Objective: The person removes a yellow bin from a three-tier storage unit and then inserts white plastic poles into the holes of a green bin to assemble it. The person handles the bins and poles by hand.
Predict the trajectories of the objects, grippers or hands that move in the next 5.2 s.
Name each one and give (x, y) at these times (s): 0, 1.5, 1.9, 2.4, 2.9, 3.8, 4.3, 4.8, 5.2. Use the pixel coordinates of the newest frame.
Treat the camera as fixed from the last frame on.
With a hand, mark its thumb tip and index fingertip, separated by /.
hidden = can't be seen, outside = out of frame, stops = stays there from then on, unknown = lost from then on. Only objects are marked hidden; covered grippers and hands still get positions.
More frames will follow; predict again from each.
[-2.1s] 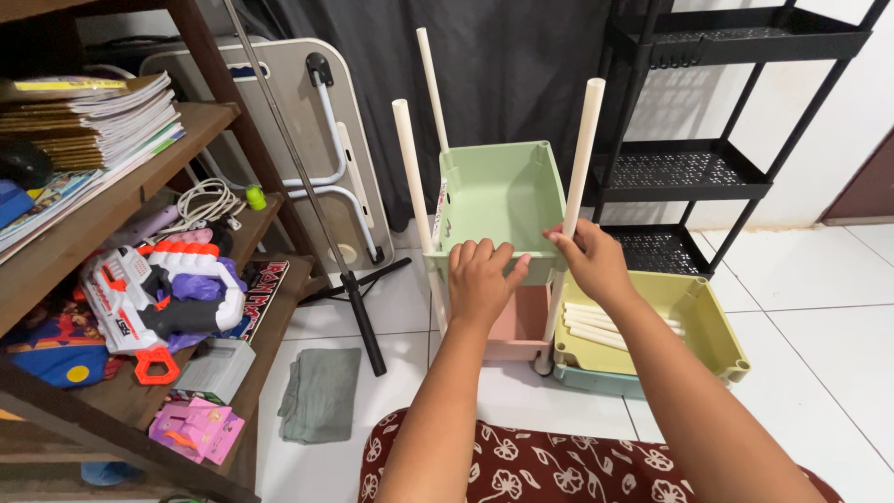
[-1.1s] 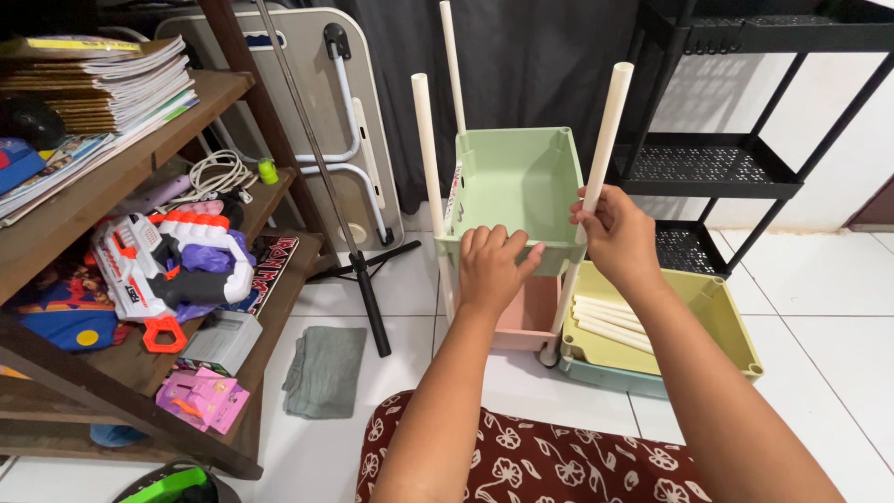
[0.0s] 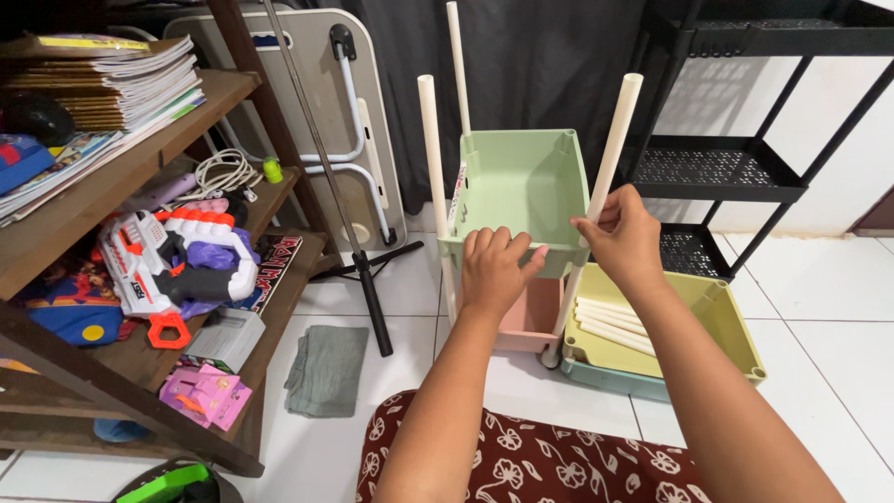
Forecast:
storage cart with green and pink bins: (520, 210) (523, 216) (505, 206) (482, 208) (472, 208) (482, 217) stops
white plastic pole: (610, 155) (575, 160) (491, 156) (413, 162) (398, 161) (363, 152) (351, 139) (345, 143) (345, 143)
left hand: (542, 250)/(525, 245) (504, 229)/(511, 225) (509, 219)/(504, 210) (436, 219)/(443, 207) (422, 175)/(432, 198) (394, 172)/(399, 199) (390, 193)/(365, 176) (561, 256)/(543, 226) (558, 254)/(541, 229)
right hand: (575, 220)/(604, 213) (549, 232)/(562, 217) (498, 243)/(515, 217) (503, 254)/(504, 215) (474, 230)/(476, 204) (564, 232)/(569, 189) (556, 245)/(568, 200) (550, 257)/(559, 216) (555, 257)/(560, 218)

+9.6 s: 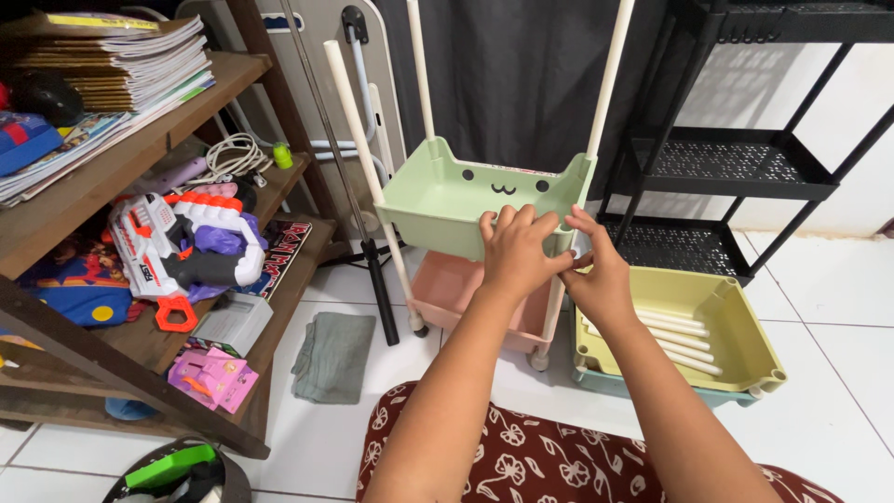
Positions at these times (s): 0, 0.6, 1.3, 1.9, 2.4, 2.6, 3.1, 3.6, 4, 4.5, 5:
right hand: (560, 264)/(569, 218) (559, 263)/(570, 218) (557, 258)/(585, 232) (560, 259)/(571, 240) (559, 261)/(570, 250) stops

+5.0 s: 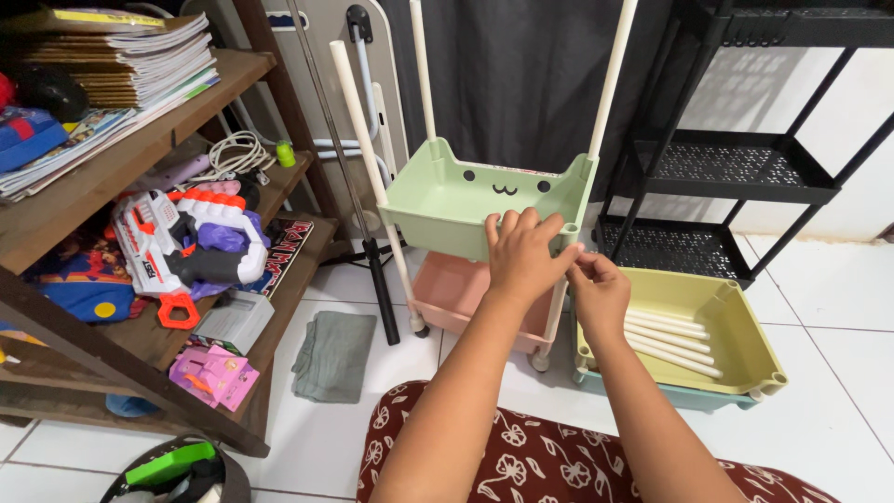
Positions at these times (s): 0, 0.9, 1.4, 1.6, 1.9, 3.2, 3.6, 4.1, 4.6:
left hand: (578, 250)/(560, 227) (576, 254)/(561, 234) (575, 254)/(560, 237) (576, 255)/(560, 236) (574, 236)/(563, 235) (571, 240)/(559, 241) (572, 242)/(558, 243) (560, 229)/(551, 236) (534, 212)/(522, 240)
right hand: (568, 261)/(570, 257) (568, 262)/(571, 261) (567, 264)/(571, 261) (567, 263)/(572, 260) (593, 245)/(585, 228) (582, 243)/(570, 231) (581, 244)/(571, 233) (575, 230)/(572, 224) (551, 222)/(555, 218)

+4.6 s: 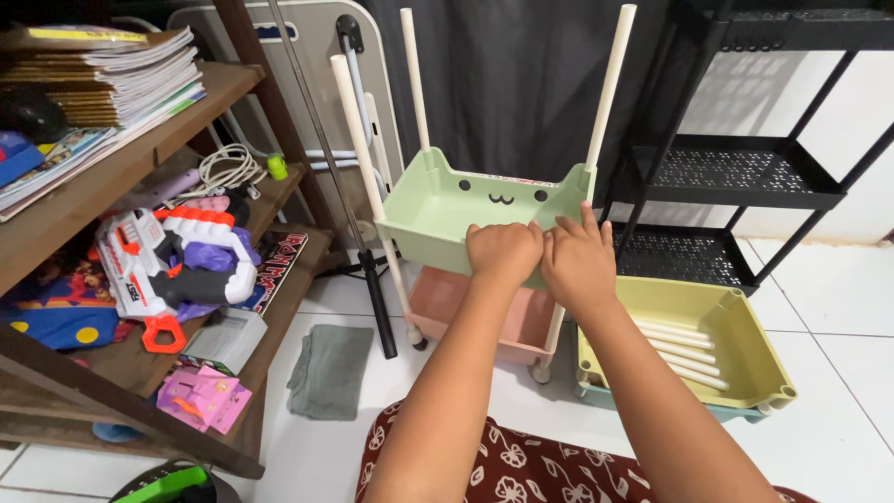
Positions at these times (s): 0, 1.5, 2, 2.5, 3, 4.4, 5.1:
right hand: (548, 235)/(553, 230) (545, 241)/(549, 241) (546, 240)/(545, 242) (545, 238)/(548, 240) (545, 238)/(548, 239) (617, 302)/(630, 281) (638, 371)/(641, 370)

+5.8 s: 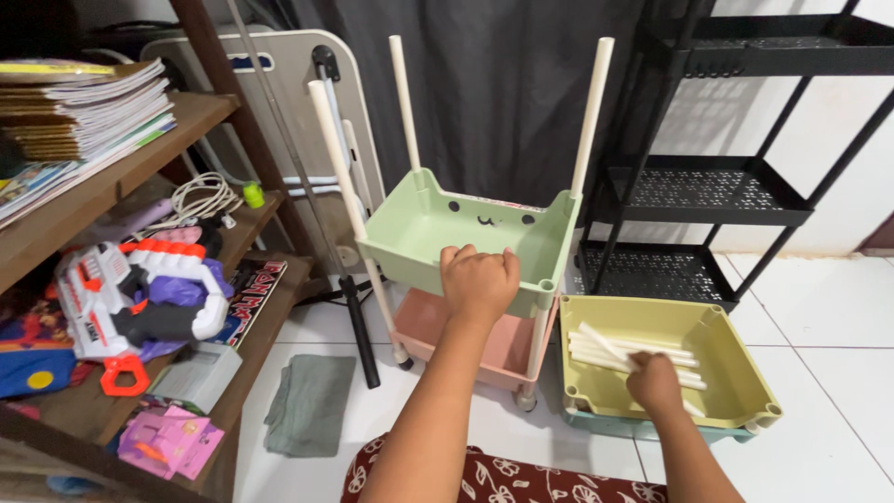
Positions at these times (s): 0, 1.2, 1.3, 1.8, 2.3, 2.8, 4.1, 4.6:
white plastic pole: (637, 367) (571, 187) (570, 188) (552, 190) (551, 191) (552, 191) (559, 193) (546, 195)
right hand: (635, 367)/(628, 347) (555, 229)/(553, 192) (553, 230)/(551, 193) (537, 241)/(533, 210) (534, 243)/(531, 216) (534, 244)/(530, 220) (537, 244)/(534, 220) (526, 249)/(526, 221)

